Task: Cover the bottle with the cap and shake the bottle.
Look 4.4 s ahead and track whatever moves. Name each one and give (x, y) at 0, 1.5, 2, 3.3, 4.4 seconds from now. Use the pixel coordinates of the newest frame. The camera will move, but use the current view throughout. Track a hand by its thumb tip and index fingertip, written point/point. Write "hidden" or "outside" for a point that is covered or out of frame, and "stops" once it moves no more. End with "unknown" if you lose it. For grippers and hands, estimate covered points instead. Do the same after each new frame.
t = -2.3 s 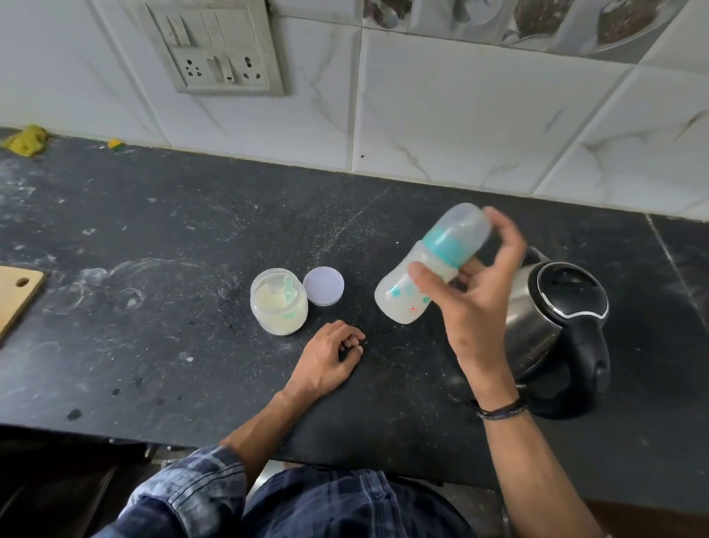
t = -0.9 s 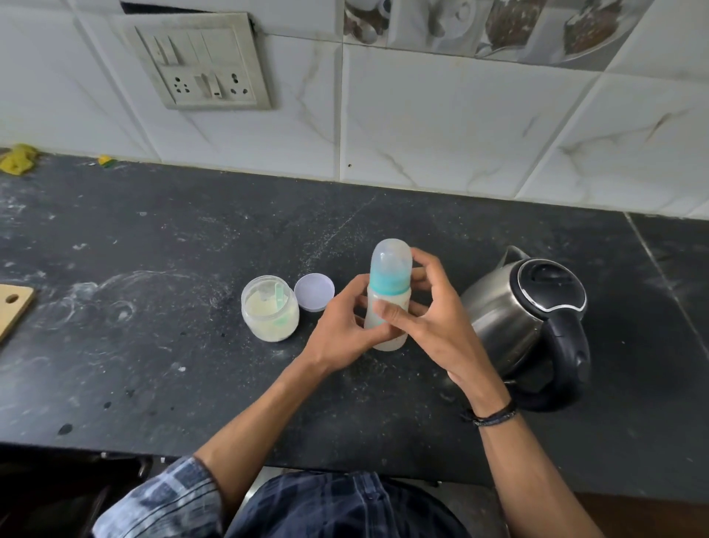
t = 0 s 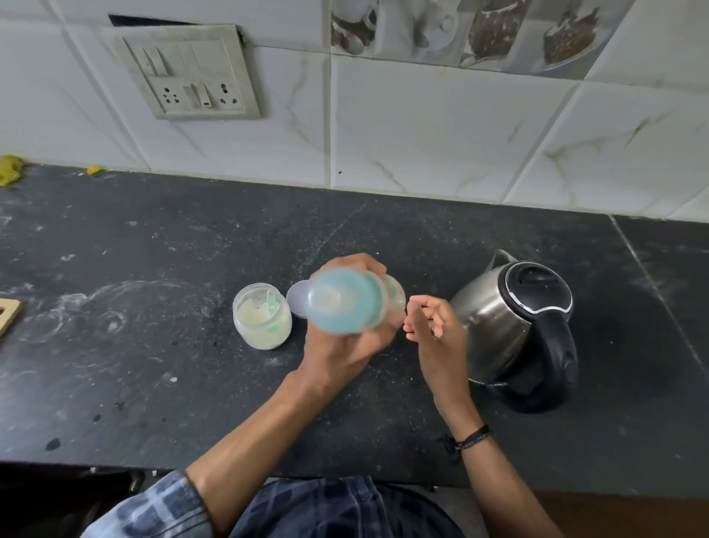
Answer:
baby bottle with teal collar and clear cap: (354, 301) (426, 286) (444, 271) (471, 270) (417, 278)
left hand: (387, 311)/(360, 291) (395, 338)/(373, 280) (352, 347)/(354, 317) (347, 351)/(351, 329) (348, 352)/(351, 331)
right hand: (413, 301)/(407, 301) (407, 290)/(471, 240) (422, 271)/(504, 224) (439, 260)/(519, 243) (399, 279)/(466, 227)

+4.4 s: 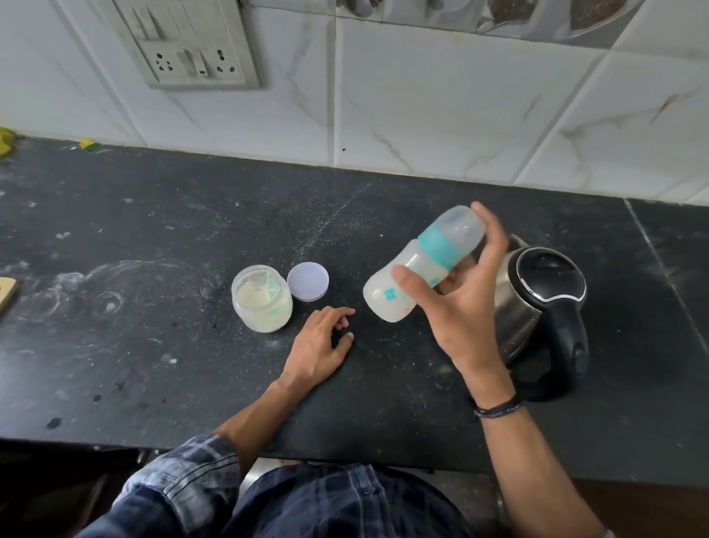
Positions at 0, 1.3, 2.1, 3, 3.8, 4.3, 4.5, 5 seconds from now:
baby bottle with teal collar and clear cap: (424, 263) (434, 246) (467, 232) (453, 237) (456, 233) (463, 225) (469, 234) (452, 243)
right hand: (405, 264)/(478, 209) (408, 242)/(492, 199) (434, 225)/(526, 194) (423, 233)/(503, 190) (429, 218)/(510, 185) (426, 221)/(513, 181) (434, 228)/(525, 197) (423, 236)/(509, 195)

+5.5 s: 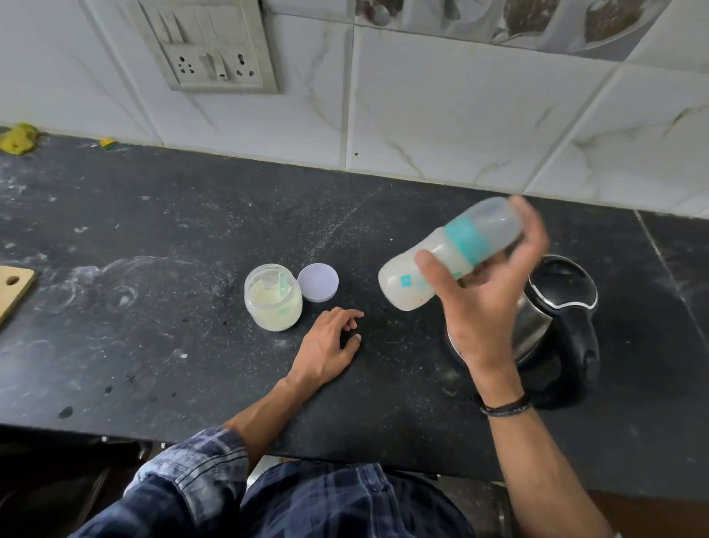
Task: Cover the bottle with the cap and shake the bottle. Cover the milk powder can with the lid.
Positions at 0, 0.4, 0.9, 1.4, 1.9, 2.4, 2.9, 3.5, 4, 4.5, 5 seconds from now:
baby bottle with teal collar and clear cap: (450, 253) (486, 228) (476, 233) (471, 237) (427, 260) (394, 291) (382, 305) stops
round lavender lid: (318, 282) (318, 282) (318, 282) (318, 282) (318, 282) (318, 282) (318, 282) (318, 282) (318, 282) (313, 281) (293, 237)
left hand: (357, 336)/(362, 318) (357, 336)/(362, 317) (357, 336)/(362, 317) (357, 335)/(361, 316) (357, 336)/(362, 316) (355, 342)/(354, 309) (340, 351)/(338, 318) (305, 347)/(313, 333) (263, 342)/(253, 330) (282, 331)/(246, 292) (288, 325)/(252, 285)
right hand: (431, 246)/(519, 201) (447, 223)/(541, 185) (443, 226)/(527, 194) (438, 235)/(521, 198) (399, 268)/(460, 210) (370, 308)/(405, 246) (364, 324)/(392, 266) (334, 310)/(331, 297) (317, 297)/(310, 249) (318, 300)/(304, 256) (272, 253)/(298, 213)

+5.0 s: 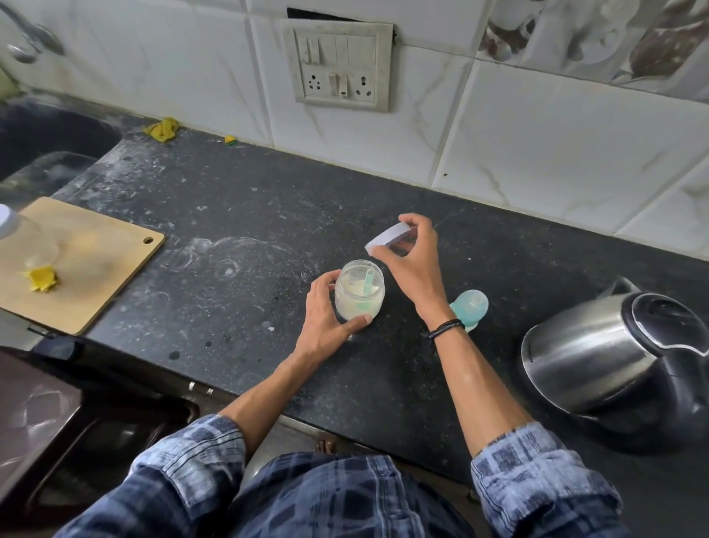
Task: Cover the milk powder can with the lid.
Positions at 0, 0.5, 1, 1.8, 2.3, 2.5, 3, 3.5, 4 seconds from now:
round lavender lid: (390, 238) (361, 274) (360, 277) (359, 277) (361, 276) (359, 276) (356, 277) stops
right hand: (371, 249)/(400, 217) (354, 298)/(372, 277) (346, 301)/(370, 280) (346, 305)/(361, 243) (352, 298)/(368, 236) (352, 292)/(367, 240) (349, 293)/(364, 247) (358, 297)/(350, 252) (336, 290)/(343, 267)

